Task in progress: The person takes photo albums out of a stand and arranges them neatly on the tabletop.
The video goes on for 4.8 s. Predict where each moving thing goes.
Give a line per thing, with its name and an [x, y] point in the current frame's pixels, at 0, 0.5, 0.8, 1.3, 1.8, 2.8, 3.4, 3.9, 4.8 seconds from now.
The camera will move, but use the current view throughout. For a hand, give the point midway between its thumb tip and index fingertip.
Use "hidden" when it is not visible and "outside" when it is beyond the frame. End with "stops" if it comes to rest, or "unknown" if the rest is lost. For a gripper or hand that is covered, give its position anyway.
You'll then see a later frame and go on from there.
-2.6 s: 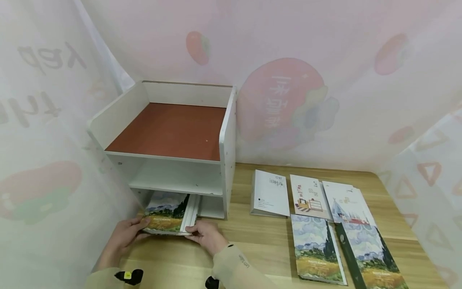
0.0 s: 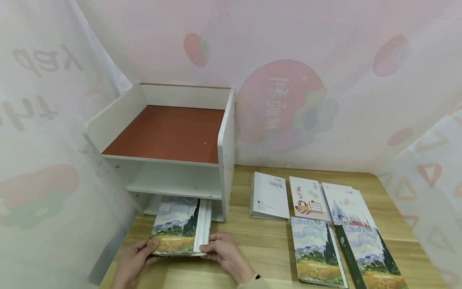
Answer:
photo album with wheat field painting cover: [180, 226] [181, 228] [181, 230] [183, 233] [184, 236] [189, 237] [195, 240] [203, 243] [222, 247]
left hand: [151, 237] [149, 240] [149, 242] [150, 244] [151, 245] [155, 246] [161, 250] [171, 253] [193, 259]
right hand: [195, 242] [196, 247] [196, 249] [199, 253] [201, 257] [206, 260] [211, 261] [220, 264] [239, 265]

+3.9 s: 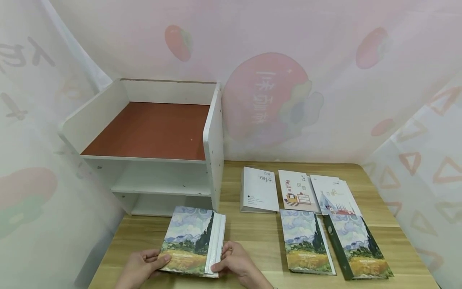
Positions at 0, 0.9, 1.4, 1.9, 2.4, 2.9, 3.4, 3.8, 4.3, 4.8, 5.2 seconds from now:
photo album with wheat field painting cover: [193, 240] [212, 243] [227, 244] [234, 245] [240, 245] [242, 243] stops
left hand: [161, 253] [183, 257] [198, 260] [207, 261] [215, 262] [217, 259] [216, 257] [215, 258] [215, 255] stops
right hand: [211, 261] [231, 260] [245, 257] [252, 256] [259, 253] [259, 254] [259, 252] stops

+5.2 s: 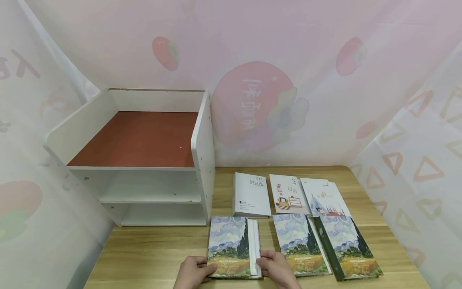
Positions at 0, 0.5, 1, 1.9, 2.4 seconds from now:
left hand: [207, 262] [206, 262] [205, 261] [204, 259] [200, 254]

